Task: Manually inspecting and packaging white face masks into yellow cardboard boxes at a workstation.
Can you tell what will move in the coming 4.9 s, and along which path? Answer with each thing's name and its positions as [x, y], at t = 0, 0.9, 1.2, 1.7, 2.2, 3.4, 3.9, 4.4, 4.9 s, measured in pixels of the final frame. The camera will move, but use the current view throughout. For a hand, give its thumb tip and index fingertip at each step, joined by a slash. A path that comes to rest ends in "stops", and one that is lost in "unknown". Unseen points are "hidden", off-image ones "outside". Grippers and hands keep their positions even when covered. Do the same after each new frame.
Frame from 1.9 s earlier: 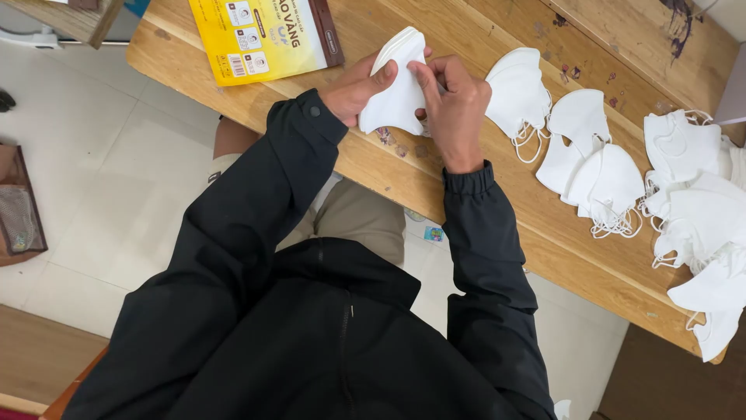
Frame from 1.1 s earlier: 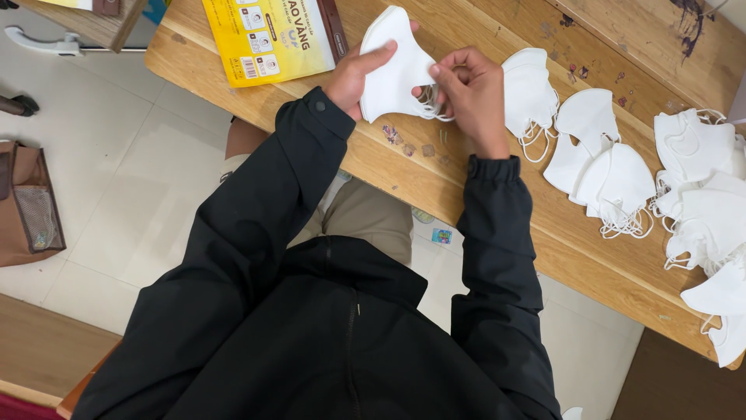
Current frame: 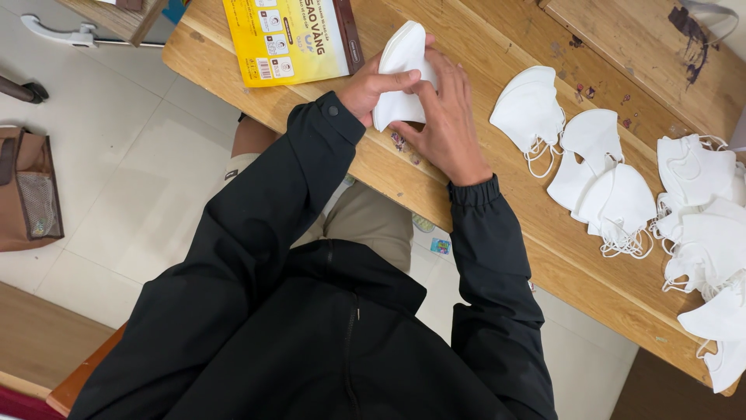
stack of white face masks: [402, 75] [405, 67] [406, 67] [405, 67] [407, 67] [412, 91] [412, 92] [410, 92] [404, 63]
single white face mask: [527, 106] [526, 102] [523, 102] [523, 103] [533, 86] hidden hidden hidden hidden
left hand: [418, 74]/[436, 41] [406, 46]/[423, 16] [407, 48]/[423, 17] [408, 46]/[423, 16] [406, 44]/[429, 22] [426, 106]/[446, 62] [423, 105]/[446, 73] [424, 96]/[445, 73] [399, 57]/[411, 41]
right hand: [390, 117]/[413, 88] [535, 106]/[560, 112] [530, 108]/[560, 110] [529, 108]/[558, 106] [558, 71]/[553, 86] [425, 85]/[435, 105] [422, 86]/[437, 106] [424, 81]/[439, 109] [467, 71]/[466, 75]

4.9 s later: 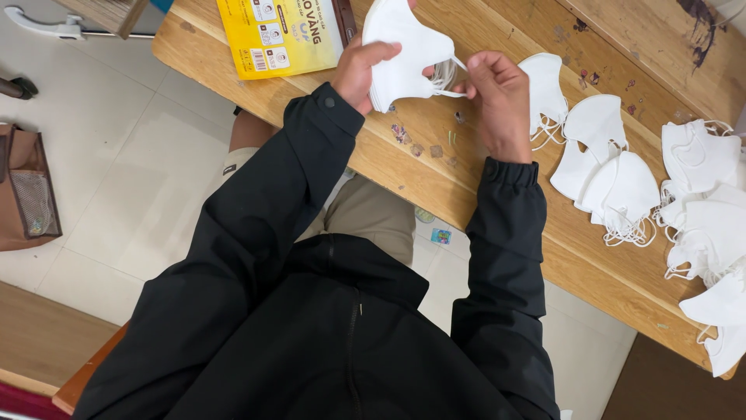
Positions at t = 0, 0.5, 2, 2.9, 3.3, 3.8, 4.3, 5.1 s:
stack of white face masks: [403, 52] [405, 59] [437, 64] [417, 30] [438, 45] [455, 44] [449, 54] [431, 90]
yellow Sao Vang mask pouch: [287, 35] [287, 35] [287, 35] [287, 35] [287, 35] [287, 35] [289, 15] [356, 79]
left hand: [398, 46]/[411, 29] [410, 61]/[428, 13] [427, 61]/[430, 36] [395, 24]/[391, 1] [423, 45]/[419, 21] [415, 48]/[408, 13] [327, 15]/[348, 14] [382, 73]/[384, 85]
right hand: [470, 60]/[468, 64] [457, 60]/[471, 36] [437, 74]/[450, 69] [446, 89]/[441, 43] [442, 65]/[459, 35] [457, 52]/[467, 36] [454, 59]/[460, 38] [434, 91]/[432, 72]

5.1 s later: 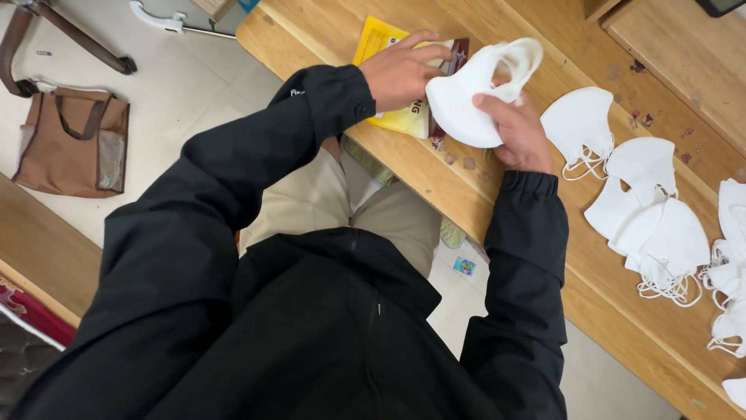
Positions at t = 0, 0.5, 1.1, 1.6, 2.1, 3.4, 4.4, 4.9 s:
stack of white face masks: [472, 98] [464, 102] [455, 96] [466, 90] [468, 94] [451, 106] [457, 106] [455, 118]
yellow Sao Vang mask pouch: [402, 79] [394, 71] [387, 48] [415, 46] [417, 49] [407, 40] [420, 44] [427, 61]
left hand: [428, 79]/[428, 90] [416, 78]/[406, 87] [435, 75]/[421, 82] [439, 63]/[434, 81] [441, 78]/[438, 93] [441, 54]/[475, 31] [382, 73]/[326, 31] [438, 102]/[431, 69]
right hand: [474, 98]/[475, 82] [466, 101]/[470, 92] [452, 95]/[456, 96] [472, 72]/[465, 76] [465, 81]/[474, 90] [447, 85]/[455, 92] [461, 77]/[473, 58] [454, 77]/[457, 61]

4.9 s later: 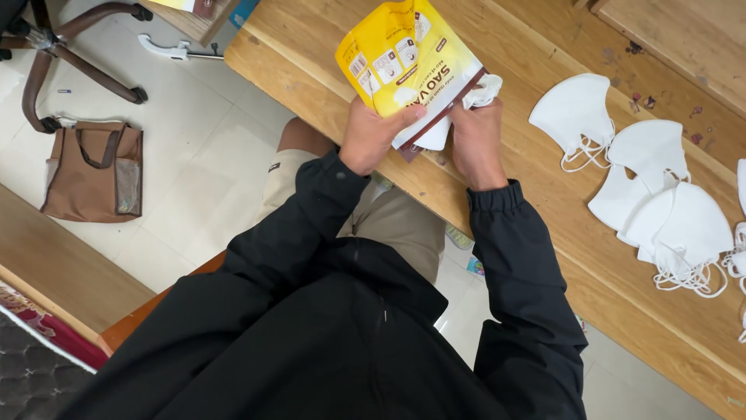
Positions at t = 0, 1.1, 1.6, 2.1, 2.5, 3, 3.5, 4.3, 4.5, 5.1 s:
yellow Sao Vang mask pouch: [410, 72] [410, 61] [399, 60] [407, 71] [394, 68] [409, 74] [395, 67] [414, 66] [415, 66] [401, 58]
left hand: [425, 111]/[416, 79] [428, 108]/[410, 69] [418, 104]/[397, 68] [421, 110]/[407, 76] [414, 102]/[397, 68] [421, 109]/[405, 69] [410, 98]/[390, 63] [419, 107]/[359, 41] [415, 110]/[356, 35] [415, 102]/[352, 31]
right hand: [437, 86]/[440, 69] [423, 87]/[423, 82] [444, 88]/[469, 70] [462, 84]/[461, 93] [442, 91]/[447, 83] [472, 87]/[469, 92] [454, 89]/[454, 85] [482, 101]/[475, 90] [481, 103]/[475, 91] [424, 104]/[424, 76]

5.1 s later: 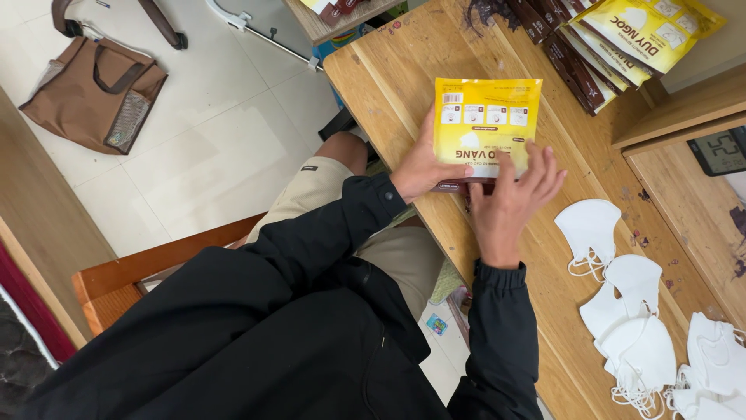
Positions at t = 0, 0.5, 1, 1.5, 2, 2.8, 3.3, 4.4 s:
yellow Sao Vang mask pouch: [485, 133] [490, 138] [482, 125] [486, 127] [490, 127] [489, 125] [489, 124] [498, 117]
right hand: [481, 174]/[499, 155] [485, 174]/[481, 168] [515, 170]/[533, 143] [516, 158]/[505, 164] [517, 156]/[507, 162] [490, 152]/[490, 157] [492, 152]/[490, 157] [502, 160]/[499, 164]

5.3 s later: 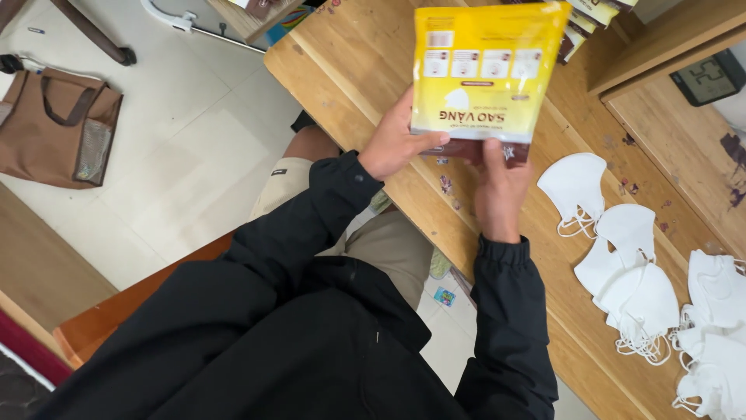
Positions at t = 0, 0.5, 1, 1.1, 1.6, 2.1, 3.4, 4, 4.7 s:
yellow Sao Vang mask pouch: [483, 82] [564, 60] outside outside outside outside outside outside outside
left hand: [456, 140]/[446, 76] [416, 134]/[409, 80] [400, 135]/[406, 118] [399, 135]/[408, 123] [399, 139]/[405, 133] [403, 142]/[410, 140] [403, 145]/[410, 144] [391, 136]/[401, 135] outside
right hand: [490, 132]/[492, 128] [574, 112]/[592, 92] [669, 27]/[693, 3] [679, 13]/outside [655, 17]/[650, 23] outside/[635, 23] outside [605, 33]/[668, 28] [480, 131]/[485, 117]

